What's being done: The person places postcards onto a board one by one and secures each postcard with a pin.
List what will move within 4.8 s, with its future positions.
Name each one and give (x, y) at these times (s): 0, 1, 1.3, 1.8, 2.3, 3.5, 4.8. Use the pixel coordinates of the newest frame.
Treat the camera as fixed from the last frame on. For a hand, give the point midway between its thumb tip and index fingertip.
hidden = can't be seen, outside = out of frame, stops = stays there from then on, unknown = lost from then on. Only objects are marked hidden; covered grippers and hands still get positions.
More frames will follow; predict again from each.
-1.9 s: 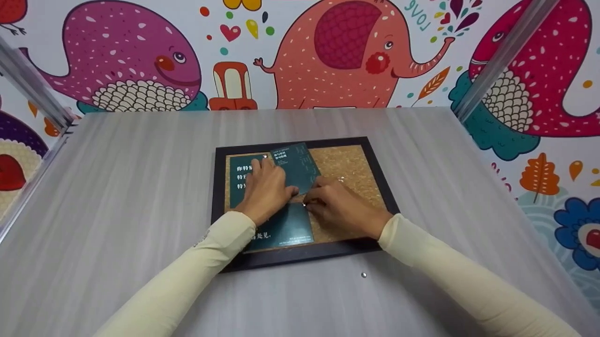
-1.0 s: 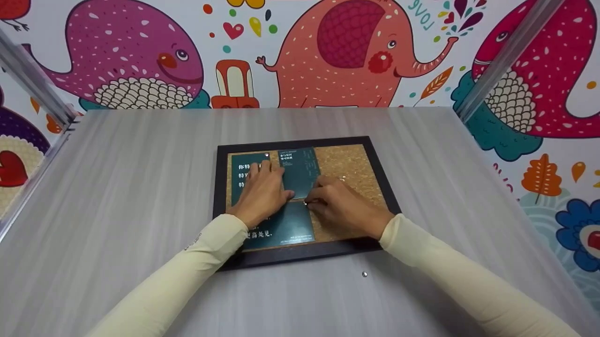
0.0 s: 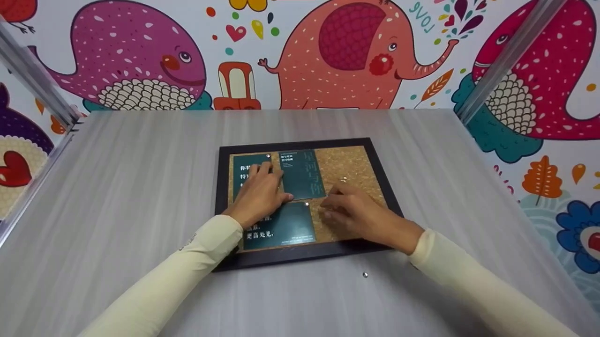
silver thumbtack: (366, 275) (366, 275) (365, 275) hidden hidden (358, 217) (338, 176)
right hand: (322, 218) (365, 281) (365, 284) (386, 280) (368, 283) (358, 224) (338, 181)

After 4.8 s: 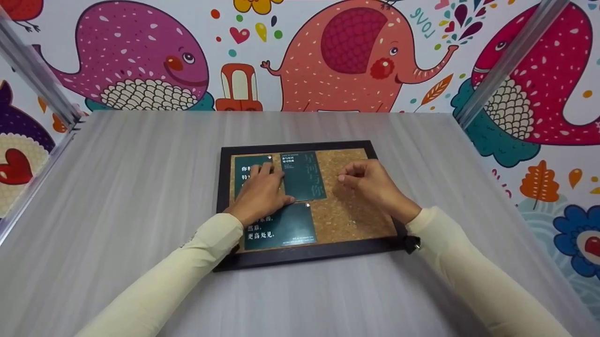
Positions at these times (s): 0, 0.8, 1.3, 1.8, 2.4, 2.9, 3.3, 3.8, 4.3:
silver thumbtack: (338, 178) (327, 166) (319, 154) stops
right hand: (339, 183) (328, 169) (319, 160) stops

